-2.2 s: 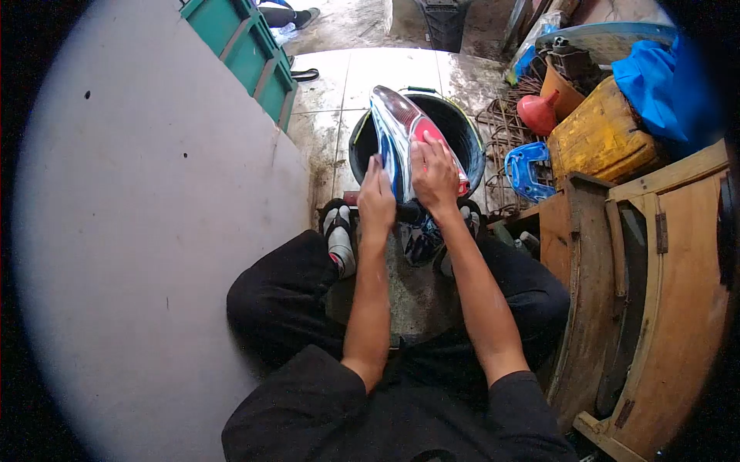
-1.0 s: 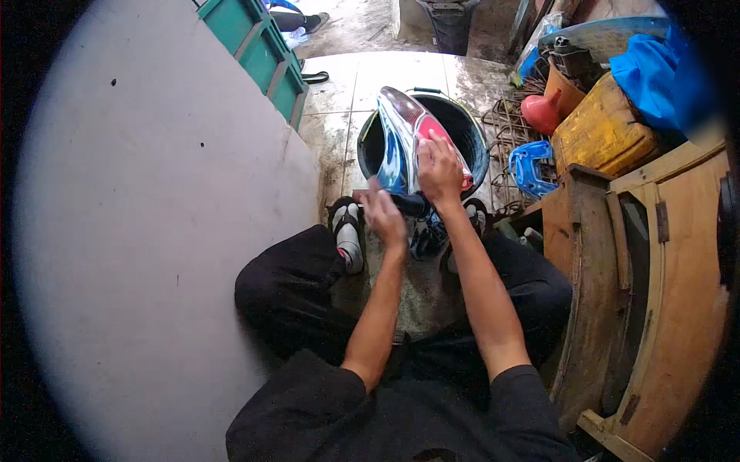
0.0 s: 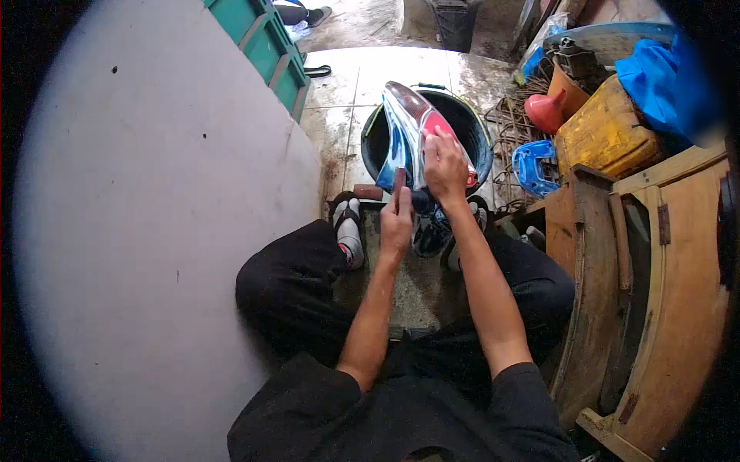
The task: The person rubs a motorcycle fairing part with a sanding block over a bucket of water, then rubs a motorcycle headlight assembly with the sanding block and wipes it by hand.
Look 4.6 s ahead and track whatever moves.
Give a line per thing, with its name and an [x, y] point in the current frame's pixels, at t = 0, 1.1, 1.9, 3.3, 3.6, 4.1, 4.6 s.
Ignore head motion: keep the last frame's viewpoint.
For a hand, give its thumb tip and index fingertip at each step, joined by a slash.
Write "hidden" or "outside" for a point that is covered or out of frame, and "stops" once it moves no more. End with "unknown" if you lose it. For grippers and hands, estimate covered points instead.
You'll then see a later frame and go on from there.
brown sanding block: [399, 180] [393, 178] [385, 170] [388, 160] [390, 158] [400, 160] [396, 161]
left hand: [404, 189]/[403, 180] [395, 186]/[395, 176] [390, 172]/[390, 162] [395, 163]/[397, 157] [395, 162]/[395, 166] [401, 159]/[401, 170] [398, 161]/[396, 174]

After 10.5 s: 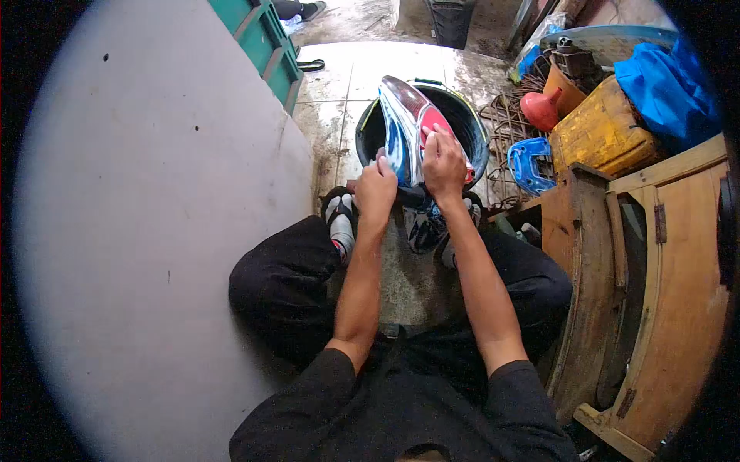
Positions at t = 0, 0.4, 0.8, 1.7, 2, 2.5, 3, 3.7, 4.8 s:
brown sanding block: [380, 155] [378, 155] [392, 158] [381, 151] [380, 152] [403, 155] [383, 154] [378, 158] [398, 161]
left hand: [387, 157]/[386, 171] [382, 156]/[382, 162] [393, 159]/[390, 170] [385, 155]/[386, 166] [385, 158]/[383, 168] [403, 158]/[400, 170] [391, 159]/[389, 172] [386, 160]/[385, 173] [390, 164]/[392, 157]

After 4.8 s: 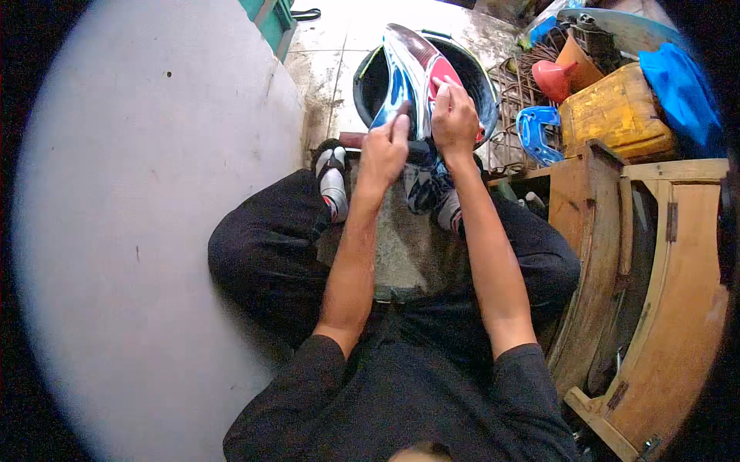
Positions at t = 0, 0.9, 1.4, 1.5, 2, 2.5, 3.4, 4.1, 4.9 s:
brown sanding block: [402, 112] [390, 110] [396, 104] [402, 105] [374, 112] [383, 114] [384, 108] [368, 118] [361, 123]
left hand: [394, 115]/[396, 108] [393, 113]/[393, 102] [400, 114]/[395, 100] [411, 115]/[401, 97] [401, 118]/[383, 100] [404, 121]/[383, 105] [403, 115]/[385, 101] [380, 126]/[368, 110] [374, 131]/[364, 112]

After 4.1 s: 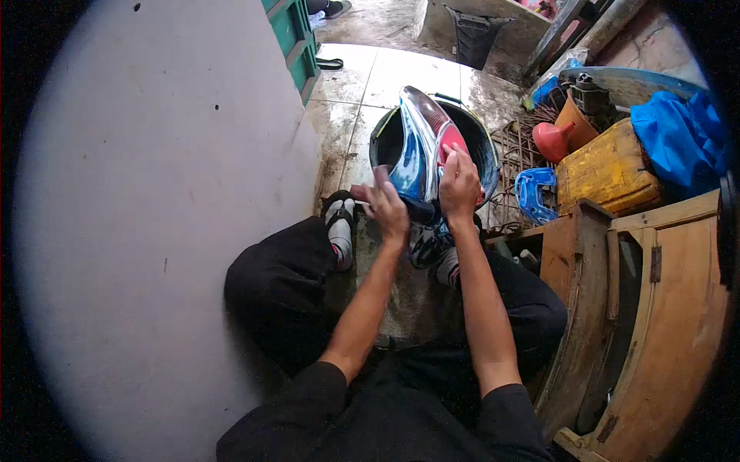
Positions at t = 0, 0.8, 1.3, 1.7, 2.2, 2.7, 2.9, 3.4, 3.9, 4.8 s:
brown sanding block: [382, 176] [375, 180] [382, 176] [378, 177] [386, 177] [377, 179] [419, 184] [416, 183] [416, 184] [412, 197]
left hand: [392, 185]/[382, 168] [386, 188]/[378, 170] [389, 188]/[384, 167] [390, 188]/[380, 169] [396, 190]/[386, 170] [387, 188]/[381, 169] [416, 197]/[412, 170] [414, 194]/[411, 169] [412, 194]/[401, 171] [413, 208]/[408, 185]

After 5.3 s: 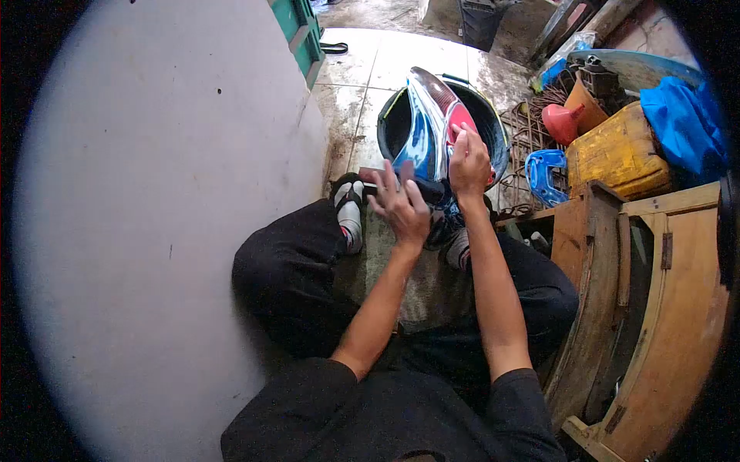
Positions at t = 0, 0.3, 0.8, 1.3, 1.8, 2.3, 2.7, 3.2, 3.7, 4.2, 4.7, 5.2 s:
left hand: [410, 183]/[405, 163] [420, 182]/[414, 162] [408, 174]/[400, 161] [407, 175]/[398, 161] [416, 182]/[409, 164] [409, 175]/[401, 159] [413, 178]/[408, 160] [416, 175]/[410, 159] [418, 174]/[412, 163] [418, 176]/[413, 167] [411, 174]/[409, 174] [418, 174]/[416, 180]

